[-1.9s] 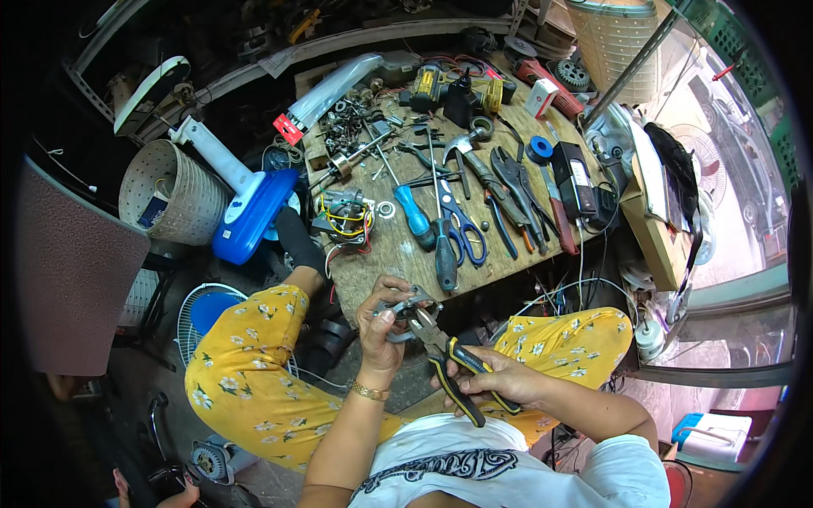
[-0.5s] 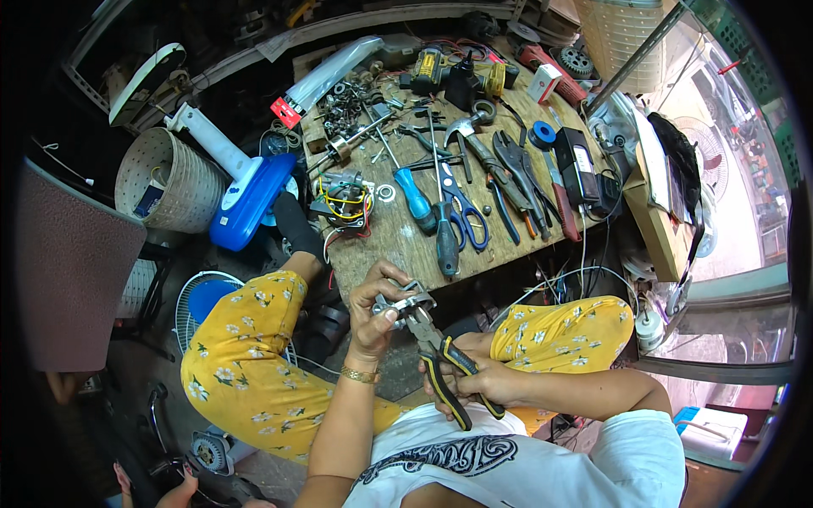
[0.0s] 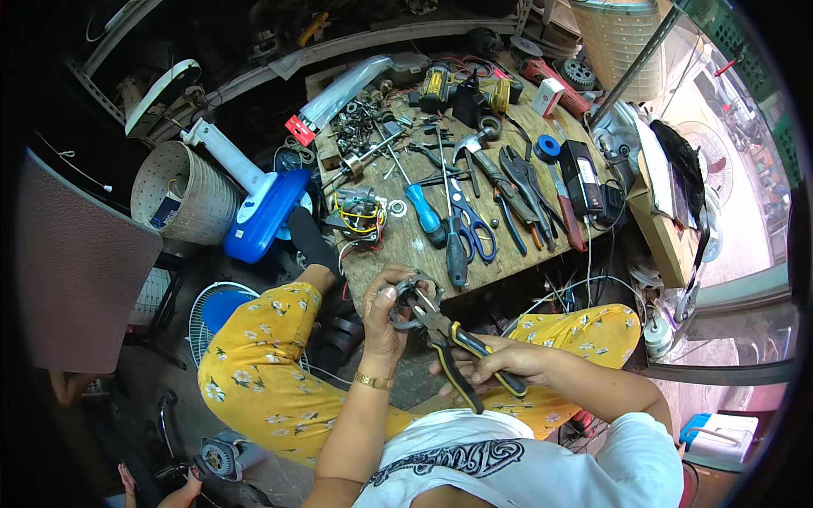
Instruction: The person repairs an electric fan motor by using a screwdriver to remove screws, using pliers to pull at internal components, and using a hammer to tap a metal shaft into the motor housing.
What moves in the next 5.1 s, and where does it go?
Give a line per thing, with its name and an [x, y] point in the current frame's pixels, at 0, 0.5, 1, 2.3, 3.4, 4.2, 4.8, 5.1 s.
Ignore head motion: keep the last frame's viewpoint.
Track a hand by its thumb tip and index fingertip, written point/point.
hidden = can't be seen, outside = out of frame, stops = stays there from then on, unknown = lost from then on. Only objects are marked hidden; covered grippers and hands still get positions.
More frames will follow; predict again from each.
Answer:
round metal motor end cover: [412, 302] [411, 293] [411, 291] [431, 313] [439, 311] [432, 314] [403, 281] [405, 265]
yellow and black pliers: [456, 343] [541, 178] [515, 170] [523, 175] stops
left hand: [384, 291]/[407, 277] [368, 274]/[405, 271] [372, 280]/[405, 272] [432, 320]/[425, 284] [425, 321]/[434, 288] [420, 324]/[428, 294] [389, 266]/[389, 263] [390, 253]/[380, 247]
right hand: [473, 381]/[438, 345] [542, 202]/[550, 163] [503, 217]/[502, 204] [450, 311]/[460, 267] [451, 319]/[449, 277] [436, 311]/[440, 284] [452, 283]/[457, 264] [485, 205]/[485, 196]

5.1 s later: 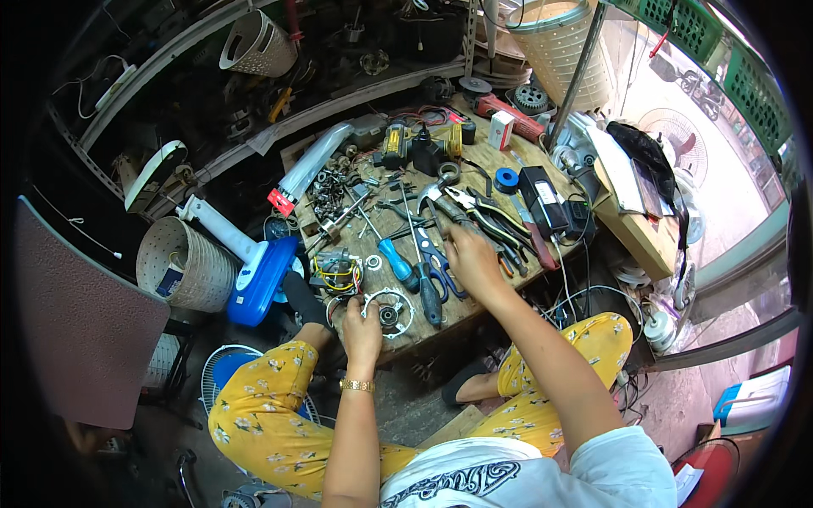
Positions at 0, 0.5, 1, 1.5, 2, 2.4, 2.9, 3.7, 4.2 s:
T-shaped metal punch tool: [418, 225] [416, 228] [353, 263] [357, 261] [371, 274] [380, 275] [380, 284] [343, 313] [371, 330]
claw hammer: [448, 208] [448, 208] [448, 208] [443, 207] [453, 202] [446, 197] [447, 221] [492, 288] [450, 311]
left hand: [371, 304]/[362, 300] [365, 312]/[359, 305] [365, 265]/[337, 225] [353, 260]/[369, 252] [371, 276]/[388, 272] [377, 276]/[393, 276] [380, 276]/[394, 274] [362, 321]/[359, 313] [384, 343]/[378, 318]
right hand: [449, 246]/[448, 237] [438, 227]/[443, 208] [372, 258]/[368, 236] [456, 218]/[457, 204] [454, 207]/[460, 196] [455, 216]/[446, 211] [452, 245]/[461, 233] [486, 303]/[486, 298] [434, 322]/[435, 310]

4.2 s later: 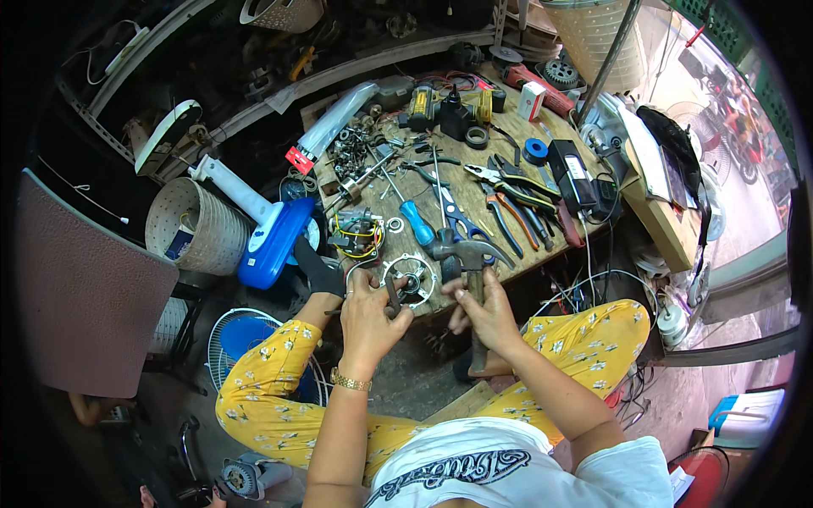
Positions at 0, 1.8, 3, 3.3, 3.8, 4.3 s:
round metal motor end cover: [408, 282] [401, 283] [401, 283] [401, 283] [401, 283] [401, 266]
T-shaped metal punch tool: [393, 295] [370, 237] [392, 245] [393, 242] [357, 230] [362, 275]
claw hammer: [475, 279] [498, 265] [410, 198] [537, 46] [519, 204] [425, 216]
left hand: [405, 309]/[401, 282] [363, 220]/[375, 237] [401, 238]/[405, 241] [406, 235]/[410, 240] [360, 219]/[370, 233] [377, 263]/[367, 276]
right hand: [459, 290]/[460, 278] [483, 277]/[483, 256] [408, 207]/[412, 182] [526, 65]/[507, 75] [495, 217]/[501, 210] [412, 241]/[429, 219]

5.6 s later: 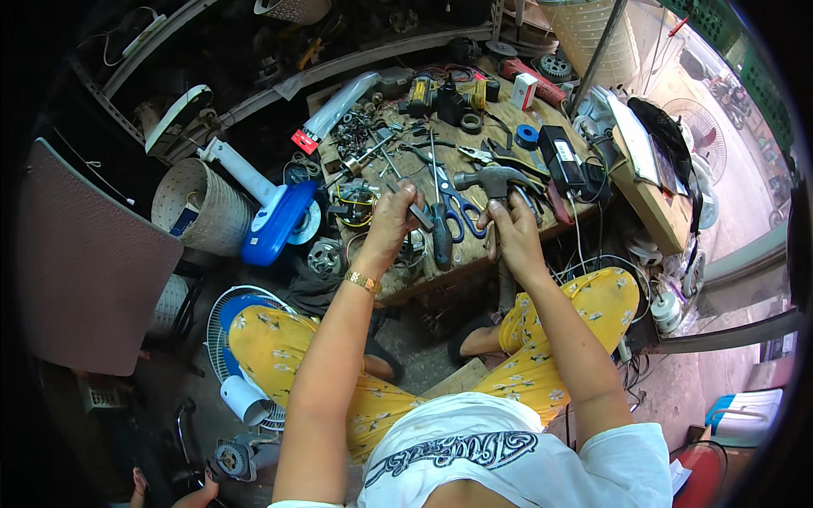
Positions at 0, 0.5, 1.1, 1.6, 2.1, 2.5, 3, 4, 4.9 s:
round metal motor end cover: [408, 250] [408, 250] [408, 250] [408, 250] [408, 250] [392, 258] [401, 243] [404, 247] [400, 256]
T-shaped metal punch tool: [412, 208] [419, 208] [419, 209] [403, 216] [374, 206] [383, 260] [378, 247] [385, 249] [284, 200]
claw hammer: [499, 203] [489, 190] [479, 191] [482, 168] [510, 212] [487, 244] [448, 240] [449, 234] [461, 252]
left hand: [412, 185]/[409, 207] [419, 183]/[416, 209] [401, 190]/[420, 218] [392, 195]/[403, 221] [382, 217]/[387, 212] [376, 268]/[399, 249] [384, 247]/[390, 235] [400, 254]/[393, 248] [281, 187]/[293, 205]
right hand: [491, 202]/[485, 198] [484, 193]/[479, 192] [473, 204]/[475, 189] [474, 186]/[483, 174] [495, 218]/[494, 219] [472, 250]/[475, 247] [423, 255]/[440, 239] [429, 244]/[441, 236] [448, 251]/[454, 250]

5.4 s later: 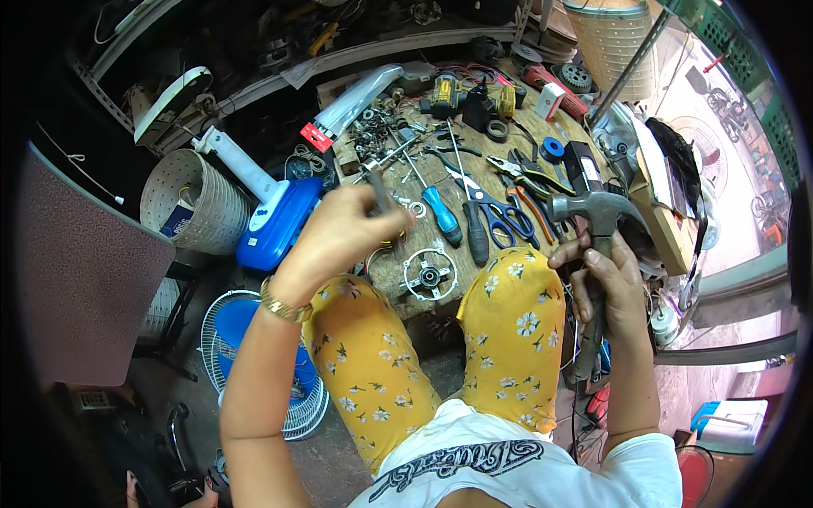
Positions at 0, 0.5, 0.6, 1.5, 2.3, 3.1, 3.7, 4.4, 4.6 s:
T-shaped metal punch tool: [381, 198] [378, 230] [379, 231] [393, 209] [445, 246] [444, 262] [447, 263] [456, 262] [445, 253]
claw hammer: [601, 239] [608, 225] [608, 228] [602, 217] [587, 196] [564, 189] [534, 204] [536, 209] [574, 189]
left hand: [404, 215]/[386, 223] [414, 266]/[406, 256] [416, 264]/[411, 256] [449, 236]/[429, 235] [441, 259]/[457, 248] [433, 277]/[442, 270] stops
right hand: [593, 249]/[586, 238] [598, 236]/[592, 224] [599, 240]/[592, 228] [605, 228]/[586, 222] [597, 190]/[575, 192] [567, 188]/[549, 195] [521, 221]/[528, 233] [527, 236]/[531, 224] [562, 210]/[557, 207]

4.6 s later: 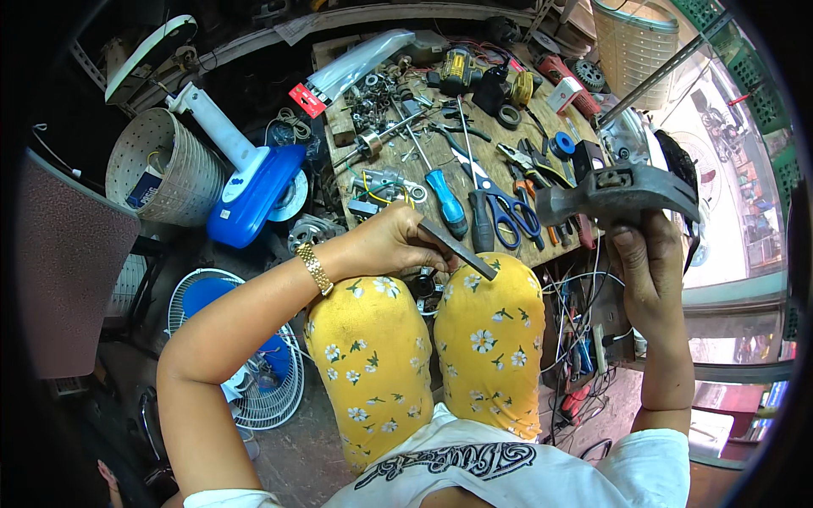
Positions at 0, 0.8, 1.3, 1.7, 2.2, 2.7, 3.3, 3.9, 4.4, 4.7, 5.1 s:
round metal motor end cover: [427, 291] [427, 291] [427, 291] [427, 291] [427, 291] [444, 293] [448, 281] [424, 277] stops
T-shaped metal punch tool: [455, 250] [459, 255] [457, 258] [462, 263] [466, 270] [443, 266] [475, 249] [557, 248] [546, 248] [514, 263] [468, 271]
claw hammer: [625, 208] [536, 222] [629, 241] [612, 244] [540, 254] [543, 262] [502, 232] [615, 225] [605, 223] [559, 220] [495, 224]
left hand: [443, 270]/[454, 263] [444, 273]/[458, 269] [447, 271]/[458, 265] [451, 277]/[462, 268] [447, 279]/[464, 268] [443, 280]/[456, 276] [451, 278]/[457, 258] [428, 302]/[418, 253] [422, 315]/[417, 283] [425, 311]/[410, 255] [417, 309]/[419, 247]
right hand: [611, 229]/[602, 222] [536, 239]/[538, 214] [619, 253]/[608, 241] [598, 262]/[588, 253] [528, 276]/[534, 264] [534, 279]/[539, 260] [468, 253]/[486, 229] [586, 239]/[596, 218] [575, 238]/[582, 223] [536, 246]/[537, 221] [482, 254]/[482, 231]

